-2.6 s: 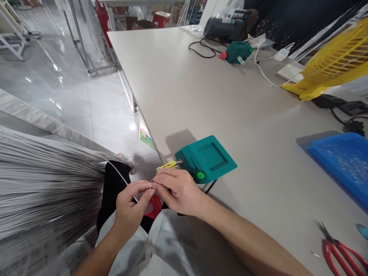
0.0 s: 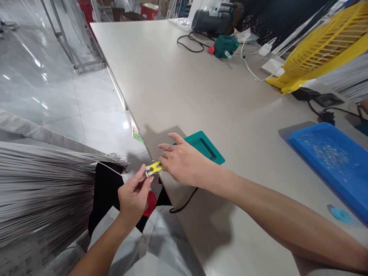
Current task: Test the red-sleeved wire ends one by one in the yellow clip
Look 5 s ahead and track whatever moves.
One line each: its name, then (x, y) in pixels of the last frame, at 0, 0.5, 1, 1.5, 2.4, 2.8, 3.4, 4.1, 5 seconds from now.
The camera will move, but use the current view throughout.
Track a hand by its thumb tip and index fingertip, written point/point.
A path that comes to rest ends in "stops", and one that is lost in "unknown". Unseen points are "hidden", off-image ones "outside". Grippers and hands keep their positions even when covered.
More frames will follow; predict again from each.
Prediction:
white wire with red-sleeved end: (116, 173) (116, 172) (113, 174) (97, 184) (82, 207) (87, 214) hidden hidden hidden
bundle of white red-tipped wires: (51, 161) (51, 161) (51, 161) (51, 161) (51, 161) (51, 161) (51, 161) (21, 180) outside
left hand: (150, 179)/(143, 166) (150, 179)/(145, 166) (142, 179)/(135, 165) (131, 189)/(133, 189) (133, 206)/(135, 208) (128, 214)/(129, 202) (68, 211)/(68, 203) (55, 198)/(31, 198) (35, 187)/(14, 194)
right hand: (166, 163)/(169, 168) (161, 174)/(156, 154) (160, 177)/(155, 155) (136, 189)/(128, 187) (124, 210)/(124, 211) (134, 200)/(127, 192) (134, 202)/(122, 200) (137, 200)/(124, 200) (94, 215)/(70, 195)

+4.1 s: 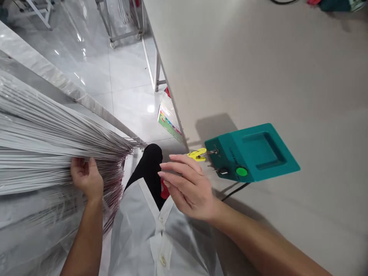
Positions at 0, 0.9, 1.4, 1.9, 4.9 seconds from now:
bundle of white red-tipped wires: (72, 138) (42, 138) (36, 130) (42, 105) (135, 136)
left hand: (93, 159)/(77, 154) (82, 146)/(67, 148) (103, 157)/(92, 154) (121, 169)/(96, 153) unknown
right hand: (171, 181)/(159, 177) (131, 183)/(113, 159) unknown

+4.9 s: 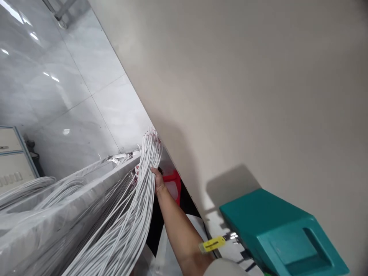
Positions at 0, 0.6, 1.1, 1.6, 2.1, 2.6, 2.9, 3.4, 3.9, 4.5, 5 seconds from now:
bundle of white red-tipped wires: (141, 199) (133, 192) (132, 185) (125, 184) (123, 184) (124, 183) (124, 181) (126, 180) (126, 179) (136, 185) (140, 196)
right hand: (151, 168)/(143, 167) (138, 173)/(133, 167) (131, 189)/(129, 177) (121, 203)/(118, 182) (119, 204)/(116, 187) (119, 202)/(116, 180) (118, 199)/(116, 181) (118, 196)/(117, 179) (116, 192)/(118, 169) (124, 196)/(128, 178) (135, 199)/(139, 185)

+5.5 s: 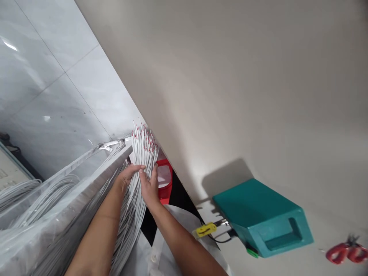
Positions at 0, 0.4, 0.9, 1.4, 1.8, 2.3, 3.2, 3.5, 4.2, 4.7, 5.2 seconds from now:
bundle of white red-tipped wires: (136, 192) (136, 191) (134, 192) (125, 197) (72, 254) stops
white wire with red-sleeved end: hidden (154, 140) (150, 151) (146, 165) (147, 177) (148, 200) (154, 210) (155, 210) (159, 214) (156, 216) (160, 213)
left hand: (145, 167)/(149, 162) (144, 169)/(147, 162) (145, 168)/(146, 162) (139, 160)/(137, 158) (148, 158)/(152, 160) (148, 198)/(150, 196) (159, 210)/(157, 202) (158, 208)/(157, 204) (161, 214)/(163, 210) (156, 218)/(161, 215) (158, 213)/(163, 210)
right hand: (142, 170)/(154, 163) (153, 142)/(154, 140) unknown

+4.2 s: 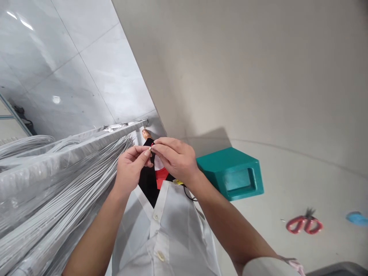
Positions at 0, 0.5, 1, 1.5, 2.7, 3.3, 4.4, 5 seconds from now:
white wire with red-sleeved end: (148, 150) (146, 153) (148, 150) (151, 153) (135, 163) (150, 175) stops
left hand: (149, 151)/(151, 150) (146, 157)/(149, 152) (147, 154)/(151, 149) (152, 156)/(154, 152) (163, 174)/(163, 163) (172, 188)/(169, 175) (173, 186)/(175, 176) (173, 187)/(176, 178)
right hand: (158, 148)/(152, 149) (155, 149)/(148, 154) (154, 147)/(154, 150) (159, 151)/(155, 154) (192, 183)/(185, 175) (197, 176)/(193, 186) (197, 175)/(191, 182) (193, 177)/(180, 170)

